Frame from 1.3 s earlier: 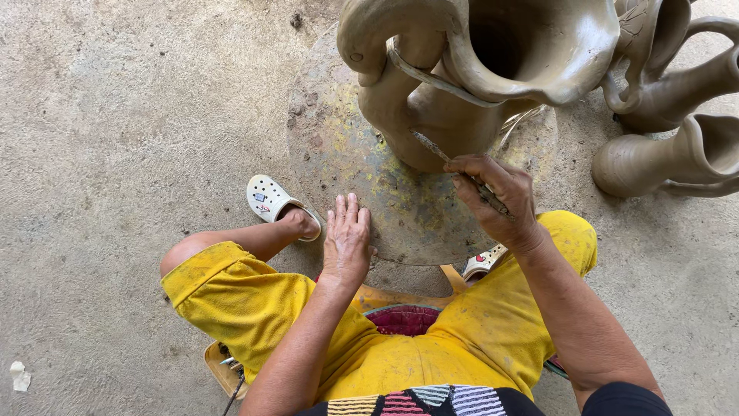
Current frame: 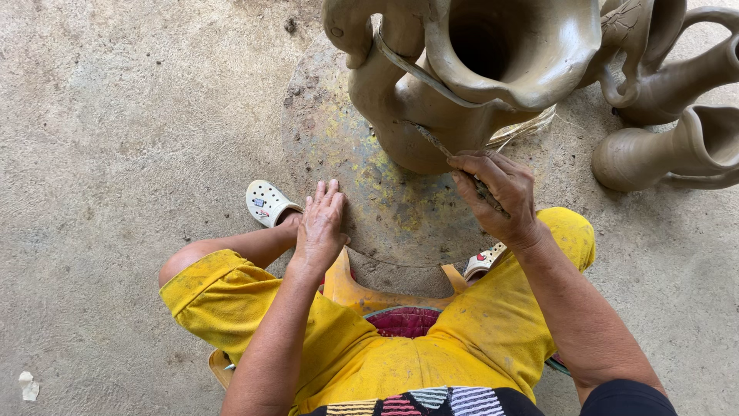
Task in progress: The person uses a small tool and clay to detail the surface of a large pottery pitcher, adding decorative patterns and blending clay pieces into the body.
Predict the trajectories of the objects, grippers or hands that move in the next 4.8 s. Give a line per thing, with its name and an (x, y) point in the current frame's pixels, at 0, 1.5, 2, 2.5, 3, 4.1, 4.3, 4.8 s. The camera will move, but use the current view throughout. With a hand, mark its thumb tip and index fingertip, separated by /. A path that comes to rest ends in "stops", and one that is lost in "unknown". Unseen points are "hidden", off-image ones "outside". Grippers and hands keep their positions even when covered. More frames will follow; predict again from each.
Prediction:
thin metal carving tool: (457, 165) (427, 164) (450, 174) (470, 183) (481, 195) (512, 206) (480, 212) (399, 228)
left hand: (345, 241)/(341, 201) (325, 225)/(330, 192) (326, 226)/(329, 191) (324, 227)/(329, 188) (320, 225)/(327, 185) (307, 218)/(321, 182) (344, 218)/(343, 189) (341, 216)/(333, 180)
right hand: (456, 174)/(455, 163) (427, 177)/(421, 162) (455, 193)/(449, 178) (473, 208)/(470, 192) (483, 218)/(483, 204) (515, 223)/(515, 215) (466, 250)/(463, 246) (409, 279)/(406, 255)

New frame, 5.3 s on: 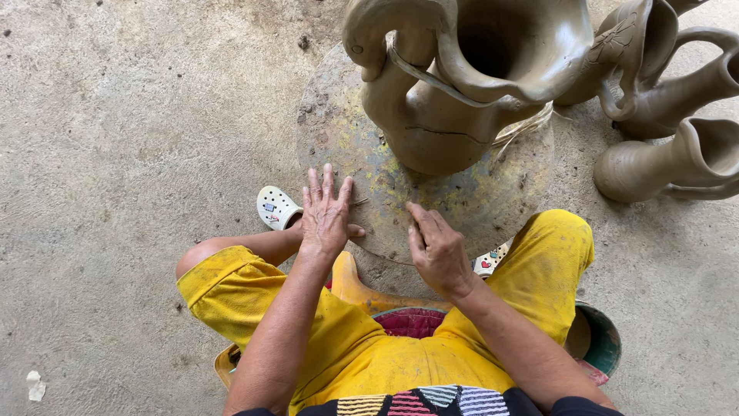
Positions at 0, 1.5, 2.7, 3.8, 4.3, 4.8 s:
thin metal carving tool: (410, 199) (417, 195) (447, 196) (477, 191) (487, 189) (500, 185)
left hand: (362, 236)/(349, 176) (373, 245)/(354, 185) (354, 233)/(347, 173) (338, 221)/(335, 165) (333, 217)/(332, 162) (327, 212)/(332, 159)
right hand: (414, 229)/(409, 206) (418, 219)/(418, 199) (461, 220)/(453, 200) (492, 208)/(483, 195) (506, 208)/(495, 195) (523, 209)/(508, 192)

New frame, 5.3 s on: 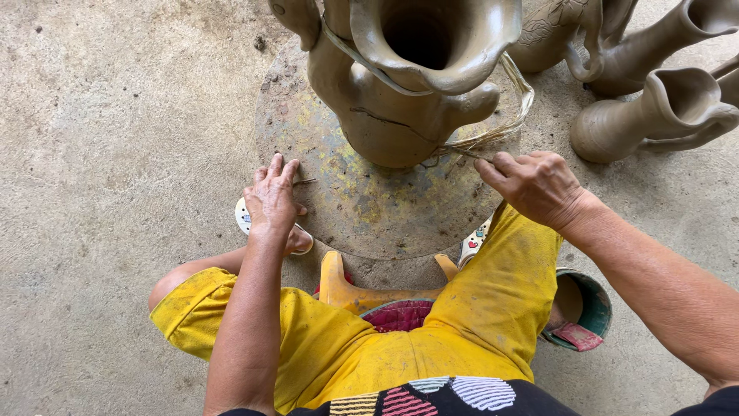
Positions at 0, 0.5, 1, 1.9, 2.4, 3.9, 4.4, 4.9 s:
thin metal carving tool: (469, 155) (435, 187) (401, 219) (425, 157) hidden (446, 208) (452, 208) (388, 165)
left hand: (300, 215)/(294, 161) (310, 209)/(297, 168) (350, 191)/(356, 201) (339, 203)/(334, 195) (342, 204)/(336, 196) (391, 135)/(401, 121) (371, 147)/(372, 143) (352, 237)/(305, 183)
right hand: (498, 174)/(482, 162) (457, 213)/(446, 202) (432, 248)/(410, 228) (442, 184)/(438, 168) (440, 210)/(434, 201) (453, 224)/(452, 203) (456, 227)/(454, 206) (401, 200)/(398, 178)

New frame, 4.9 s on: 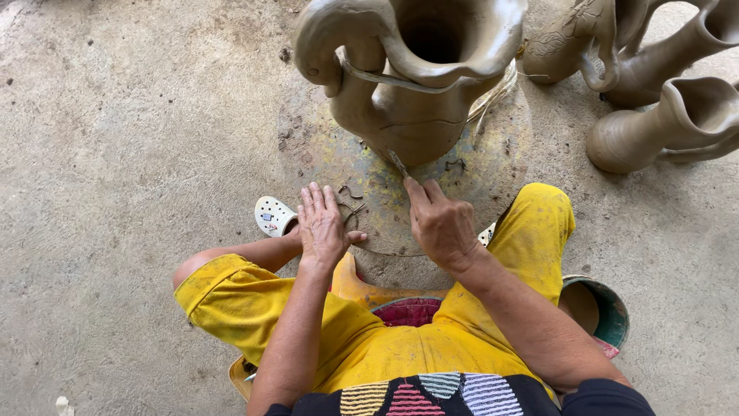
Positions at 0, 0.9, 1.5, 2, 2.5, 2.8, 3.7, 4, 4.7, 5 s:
thin metal carving tool: (402, 169) (400, 159) (416, 157) (428, 162) (432, 169) (433, 172) (449, 169) (474, 168) (405, 216) (384, 174)
left hand: (367, 240)/(323, 188) (371, 241)/(325, 187) (365, 240)/(323, 184) (348, 236)/(310, 183) (326, 223)/(289, 185) (314, 215)/(287, 179) (312, 206)/(283, 168) (312, 206)/(283, 169) (340, 193)/(340, 189) (351, 232)/(318, 184)
right hand: (414, 203)/(411, 181) (411, 194)/(407, 170) (429, 190)/(424, 168) (442, 198)/(437, 174) (448, 208)/(441, 184) (449, 204)/(442, 185) (474, 190)/(461, 177) (485, 190)/(478, 177) (427, 245)/(410, 230) (398, 212)/(392, 184)

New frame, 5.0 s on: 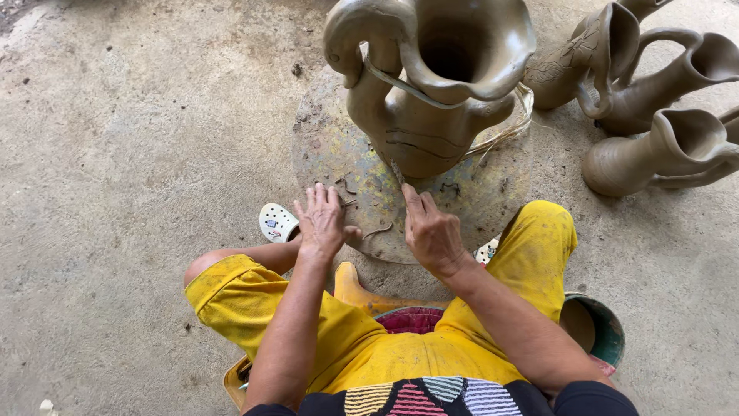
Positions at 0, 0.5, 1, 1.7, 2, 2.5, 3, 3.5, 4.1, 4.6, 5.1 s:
thin metal carving tool: (400, 177) (402, 167) (404, 168) (409, 182) (414, 185) (421, 188) (418, 176) (421, 173) (436, 177) (438, 185) (453, 191)
left hand: (359, 234)/(331, 186) (376, 253)/(360, 195) (391, 258)/(371, 200) (400, 260)/(377, 204) (388, 236)/(376, 202) (406, 264)/(377, 215) (393, 261)/(374, 213) (378, 255)/(365, 207) (351, 244)/(349, 194) (323, 229)/(318, 184) (321, 222)/(312, 177)
right hand: (410, 214)/(407, 186) (404, 206)/(408, 174) (407, 201)/(411, 172) (417, 215)/(418, 187) (422, 245)/(418, 221) (436, 223)/(431, 204) (433, 207)/(428, 189) (437, 199)/(429, 183) (451, 210)/(445, 191) (455, 214)/(448, 197) (470, 219)/(459, 202)

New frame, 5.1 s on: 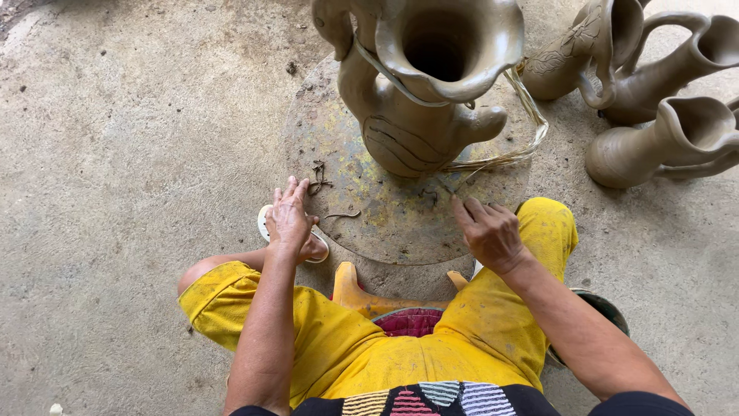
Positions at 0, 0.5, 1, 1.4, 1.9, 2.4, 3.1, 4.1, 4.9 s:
thin metal carving tool: (447, 188) (382, 183) (385, 172) (389, 171) (416, 182) (442, 196) (398, 182) (400, 251) (421, 227)
left hand: (315, 223)/(305, 178) (335, 233)/(313, 183) (348, 241)/(336, 217) (351, 242)/(335, 224) (350, 239)/(324, 192) (345, 239)/(321, 189) (353, 240)/(326, 194) (383, 257)/(388, 237) (392, 255)/(360, 208)
right hand: (465, 216)/(453, 199) (396, 202)/(387, 190) (395, 199)/(390, 184) (402, 199)/(397, 185) (431, 209)/(424, 195) (456, 217)/(446, 202) (413, 206)/(405, 191) (421, 270)/(413, 257) (444, 243)/(436, 225)

